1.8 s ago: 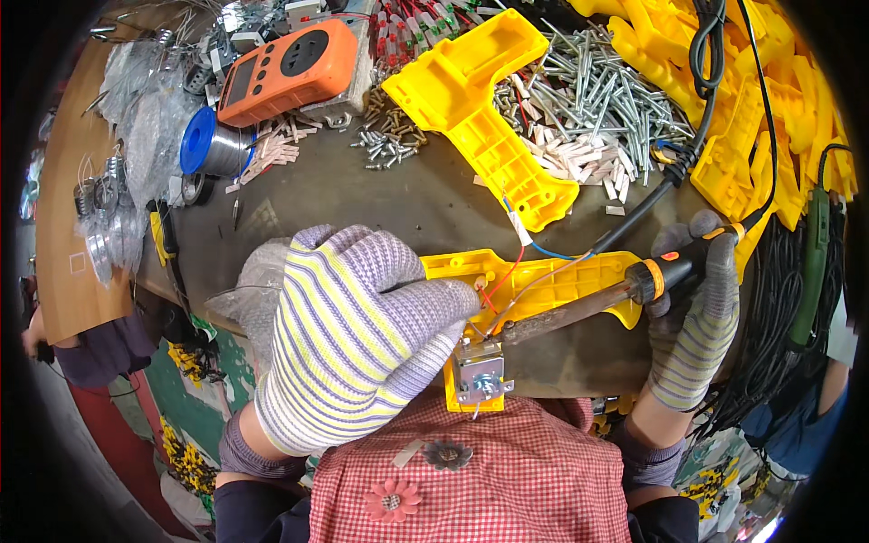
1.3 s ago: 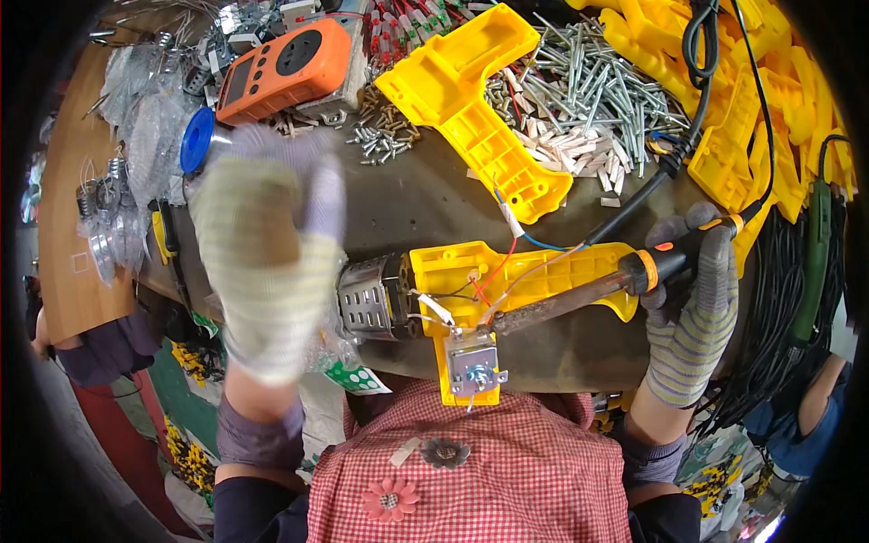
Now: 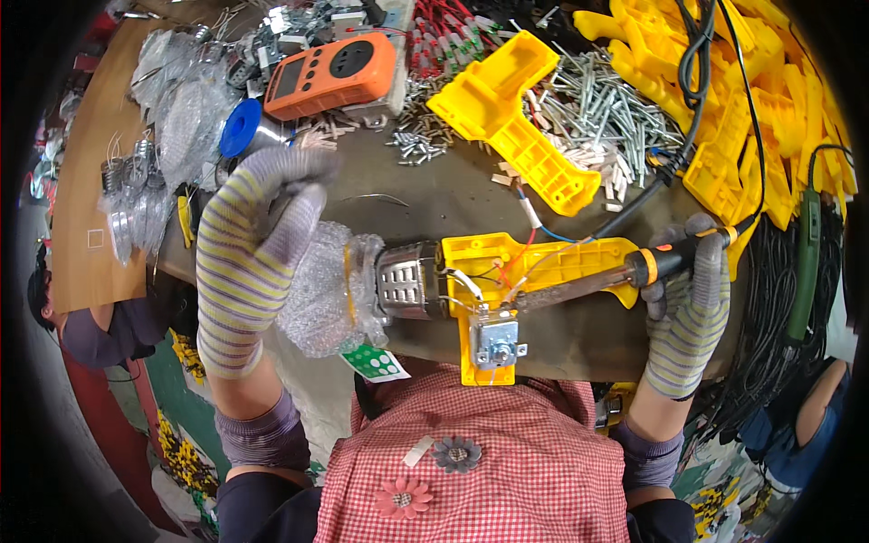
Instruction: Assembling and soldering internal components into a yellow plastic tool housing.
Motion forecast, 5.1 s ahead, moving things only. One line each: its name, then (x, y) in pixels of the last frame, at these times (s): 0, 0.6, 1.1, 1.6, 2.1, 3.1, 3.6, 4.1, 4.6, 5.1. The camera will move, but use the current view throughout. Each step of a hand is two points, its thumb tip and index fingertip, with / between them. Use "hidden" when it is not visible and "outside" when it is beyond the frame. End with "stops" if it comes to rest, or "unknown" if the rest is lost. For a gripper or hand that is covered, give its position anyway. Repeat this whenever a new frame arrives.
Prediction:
black and orange soldering iron: (635, 269) (675, 170) (668, 154) (664, 155) (663, 160) (718, 251) (654, 285) (672, 284) (648, 282) (634, 281)
black power cord with plug: (695, 95) (695, 95) (695, 95) (695, 95) (695, 95) (693, 97) (690, 99) (669, 119) stops
thin strand of solder wire: (367, 197) (225, 254) (278, 237) (284, 237) (289, 237) (299, 236) (292, 239) (292, 243) (303, 239) (309, 238)
left hand: (328, 200)/(328, 160) (453, 169)/(461, 156) (484, 156)/(487, 137) (488, 164)/(493, 146) (484, 172)/(489, 156) (513, 216)/(516, 204) (534, 250)/(554, 234) (488, 285)/(516, 260) (489, 283)/(532, 248) (494, 276)/(555, 229)
right hand: (718, 230)/(690, 219) (765, 140)/(735, 127) (750, 127)/(723, 115) (741, 126)/(715, 116) (741, 129)/(716, 118) (798, 231)/(775, 208) (742, 253)/(717, 234) (756, 254)/(727, 231) (741, 247)/(711, 229) (724, 245)/(696, 228)

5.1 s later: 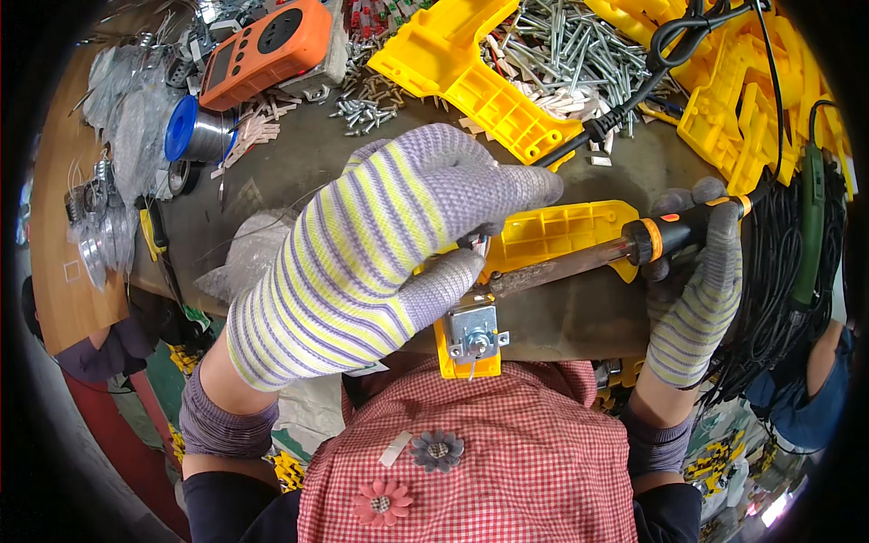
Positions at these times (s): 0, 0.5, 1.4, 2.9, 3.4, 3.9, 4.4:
thin strand of solder wire: (244, 239) (252, 231) (250, 230) (264, 221) (262, 219) (348, 183) hidden
left hand: (465, 253)/(534, 192) (475, 262)/(528, 184) (466, 259)/(539, 168) (463, 280)/(507, 184) (453, 272)/(500, 187) (315, 195)/(321, 160) (416, 331)/(440, 293)

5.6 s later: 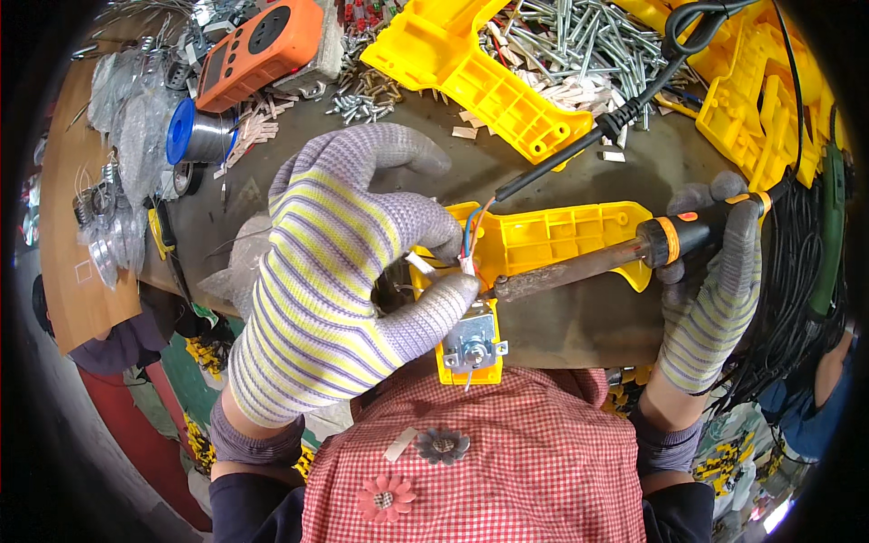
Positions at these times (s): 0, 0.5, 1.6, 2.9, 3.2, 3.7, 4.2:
black and orange soldering iron: (644, 244) (647, 248) (666, 265) (655, 260) (651, 261) (665, 263) (672, 264)
left hand: (428, 280)/(427, 249) (446, 280)/(451, 252) (463, 303)/(449, 271) (462, 296)/(468, 265) (465, 293)/(469, 263) (467, 296)/(469, 263) (461, 299)/(465, 265)
right hand: (753, 199)/(719, 181) (760, 203)/(723, 180) (767, 222)/(738, 191) (769, 211)/(731, 187) (767, 208)/(731, 188) (775, 210)/(740, 187) (781, 216)/(749, 191)

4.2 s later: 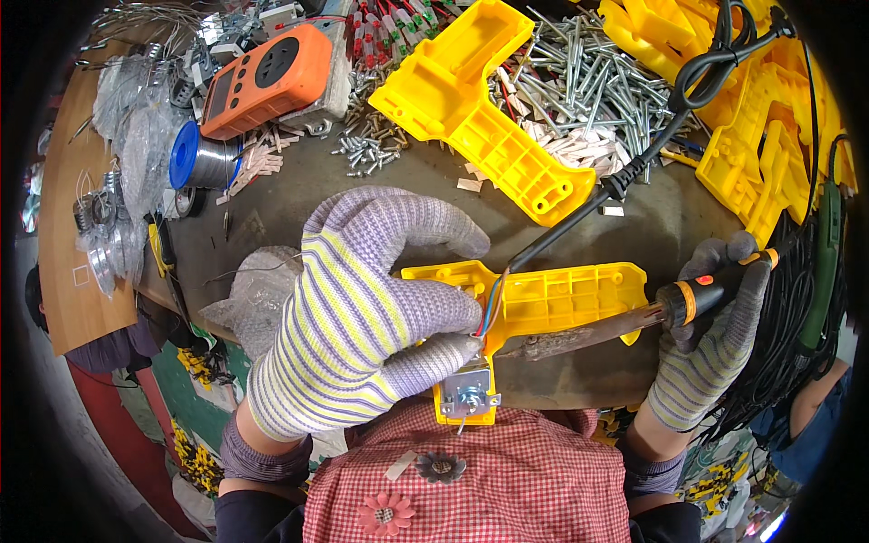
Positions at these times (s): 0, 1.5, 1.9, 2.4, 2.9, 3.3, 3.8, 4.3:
black and orange soldering iron: (663, 308) outside outside stops
yellow tool housing with heating plate and thermostat: (494, 301) (494, 301) (494, 301) (494, 301) (492, 292) (492, 287) (499, 297) (478, 291)
black power cord with plug: (684, 98) (732, 24) (732, 24) (702, 79) (698, 108) stops
left hand: (457, 345)/(463, 316) (469, 338)/(469, 313) (472, 336)/(461, 312) (458, 348)/(446, 293) (418, 317)/(422, 291) (429, 349)/(436, 333) (414, 337)/(436, 320) (406, 327)/(421, 301)
right hand: (772, 262)/(742, 238) outside outside (531, 270)/(495, 251) (447, 422)/(470, 372) (457, 397)/(458, 380) (455, 404)/(459, 388) (453, 407)/(451, 391)

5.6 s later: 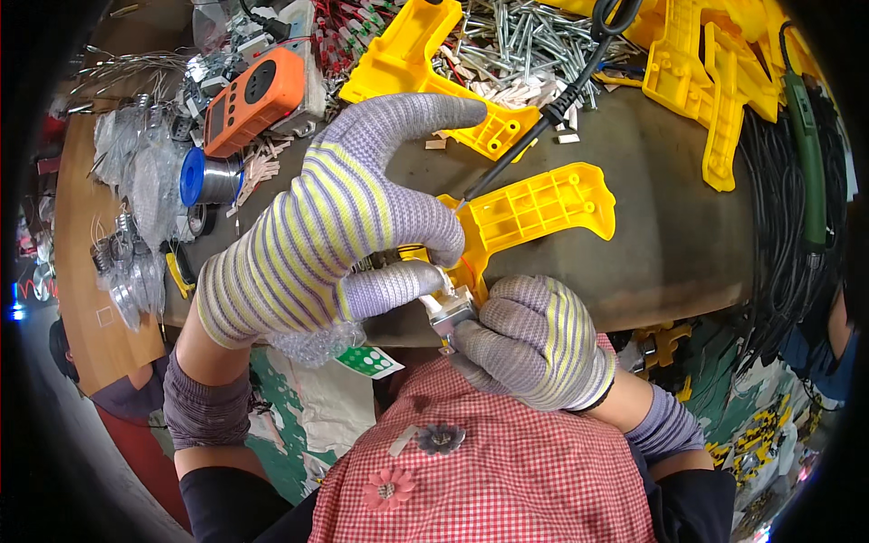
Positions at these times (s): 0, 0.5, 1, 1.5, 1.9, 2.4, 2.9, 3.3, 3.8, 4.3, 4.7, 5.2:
yellow tool housing with heating plate and thermostat: (472, 244) (467, 242) (469, 244) (471, 239) (478, 235) (438, 242) (412, 251) (420, 244) (431, 247) (413, 243) (424, 243) (421, 244)
black power cord with plug: (607, 30) (607, 30) (607, 30) (607, 30) (607, 30) (607, 30) (621, 25) (671, 34) (542, 127) outside outside outside
left hand: (415, 268)/(430, 250) (420, 270)/(426, 260) (422, 262)/(422, 257) (432, 262)/(437, 241) (456, 279)/(460, 256) (384, 317)/(375, 231) (395, 356)/(379, 320) (447, 347)/(452, 317) (469, 351)/(459, 326) (439, 357)/(445, 321) (435, 342)/(427, 325) (418, 345)/(439, 315)

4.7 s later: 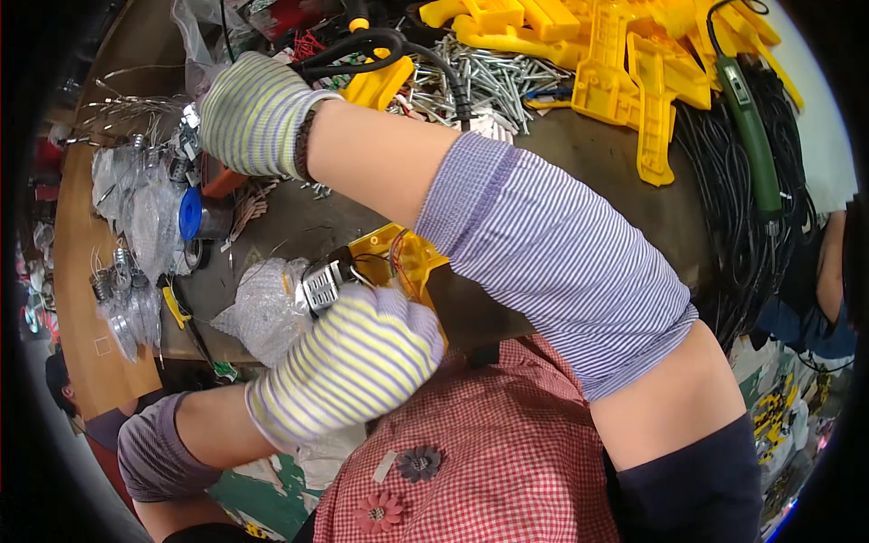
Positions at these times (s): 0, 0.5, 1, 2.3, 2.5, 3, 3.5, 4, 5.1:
yellow tool housing with heating plate and thermostat: (388, 263) (385, 264) (392, 261) (393, 265) (395, 256) (355, 287) (355, 287) (355, 287) (401, 282)
black power cord with plug: (383, 49) (377, 47) (383, 40) (289, 64) stops
green sticker sheet with white dots: hidden hidden hidden (381, 356) (372, 355) (341, 368) (345, 366) (334, 380) hidden
left hand: (405, 349)/(397, 334) (391, 352)/(405, 323) (394, 345)/(394, 324) (399, 396)/(400, 364) (397, 396)/(393, 372) (388, 394)/(372, 366) (393, 390)/(376, 367) (341, 457)/(340, 436) (421, 352)/(425, 327)
right hand: (233, 143)/(232, 133) (234, 146)/(233, 134) (244, 139)/(239, 129) (448, 326)/(443, 302) (436, 304)/(445, 289) (372, 393)/(358, 377) (375, 389)/(371, 379) (485, 364)/(473, 364) (299, 169)/(303, 119)

